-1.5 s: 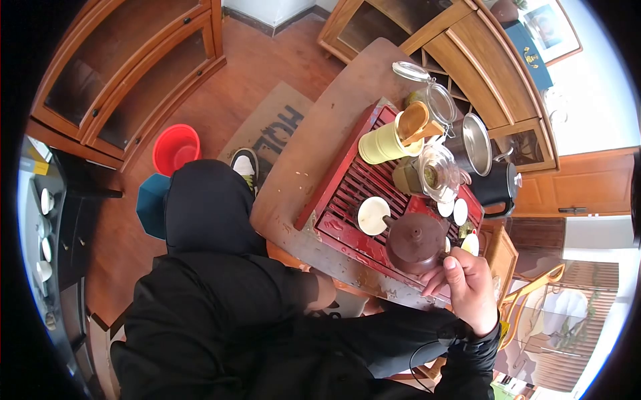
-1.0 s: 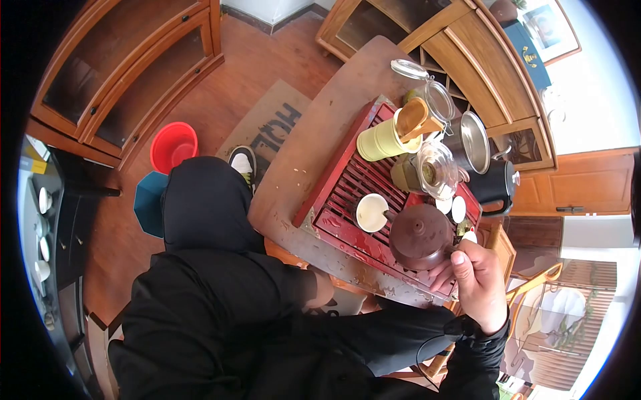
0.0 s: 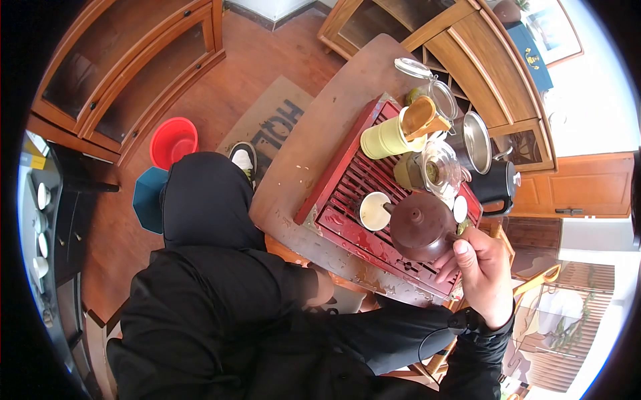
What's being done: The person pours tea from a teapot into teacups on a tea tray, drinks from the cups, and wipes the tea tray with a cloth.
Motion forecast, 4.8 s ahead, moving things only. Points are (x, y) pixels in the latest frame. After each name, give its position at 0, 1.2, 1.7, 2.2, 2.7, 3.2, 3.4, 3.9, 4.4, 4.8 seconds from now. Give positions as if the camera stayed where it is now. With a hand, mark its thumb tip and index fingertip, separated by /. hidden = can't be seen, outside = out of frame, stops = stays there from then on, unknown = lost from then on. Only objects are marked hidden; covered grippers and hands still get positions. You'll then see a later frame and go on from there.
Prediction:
brown clay teapot: (423, 227) (419, 233) (416, 236) (417, 232) (422, 230) (423, 230) (422, 230) (417, 232) (414, 234) (413, 245)
right hand: (453, 242)/(449, 258) (446, 247)/(446, 264) (440, 251)/(443, 267) (441, 248)/(444, 264) (452, 244)/(452, 261) (448, 246)/(451, 261) (446, 246)/(449, 261) (441, 247)/(446, 263) (444, 254)/(435, 273) (440, 282)/(416, 261)

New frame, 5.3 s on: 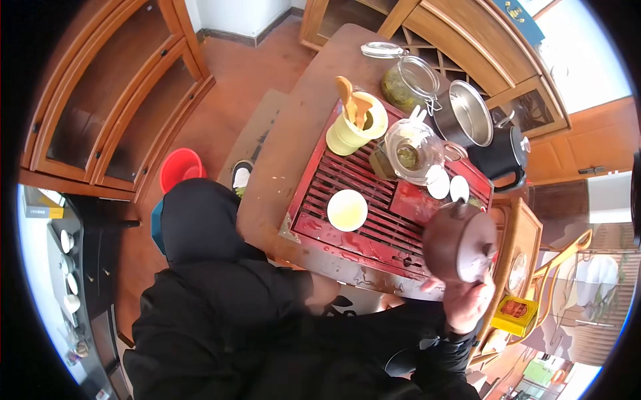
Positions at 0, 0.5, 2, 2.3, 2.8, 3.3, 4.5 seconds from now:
brown clay teapot: (459, 242) (491, 211) (468, 198) (468, 194) (467, 194) (470, 196) (475, 193)
right hand: (480, 294)/(471, 256) (526, 236)/(502, 249) (491, 206)/(495, 217) (491, 204)/(493, 210) (490, 201)/(492, 210) (492, 202)/(493, 208) (502, 201)/(497, 212)

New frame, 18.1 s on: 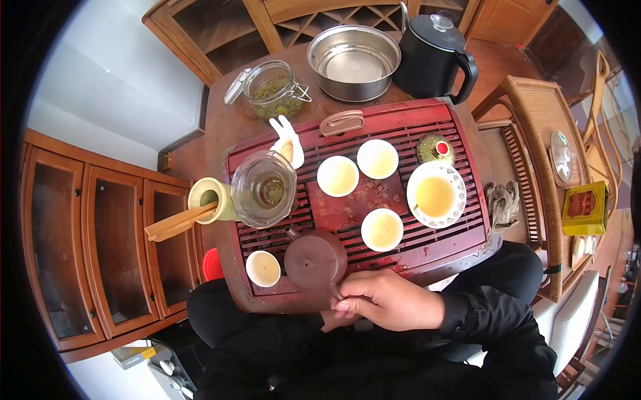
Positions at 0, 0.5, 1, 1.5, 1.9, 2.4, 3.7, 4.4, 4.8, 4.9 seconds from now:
right hand: (340, 306)/(344, 305) (342, 316)/(345, 304) (458, 227)/(462, 219) (473, 175)/(473, 156) (455, 179)/(460, 153) (455, 178)/(458, 152) (482, 159)/(480, 148) (483, 157)/(482, 148) (473, 162)/(485, 144) (469, 169)/(481, 147)

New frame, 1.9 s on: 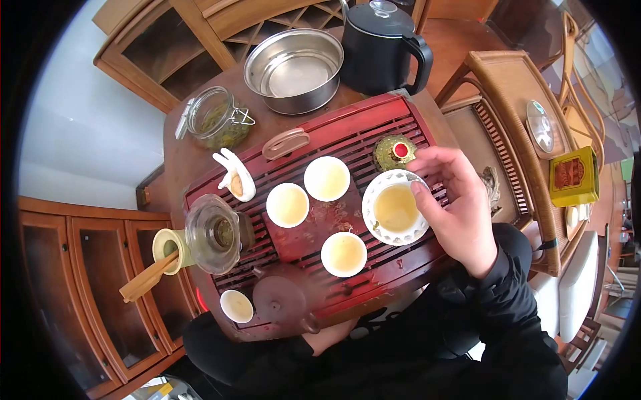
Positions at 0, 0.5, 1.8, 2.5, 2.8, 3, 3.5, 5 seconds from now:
right hand: (417, 186)/(419, 156) (417, 184)/(416, 155) (446, 157)/(442, 145) (447, 155)/(446, 144) (436, 163)/(448, 140) (433, 171)/(444, 144) (434, 162)/(442, 139) (477, 153)/(476, 142)

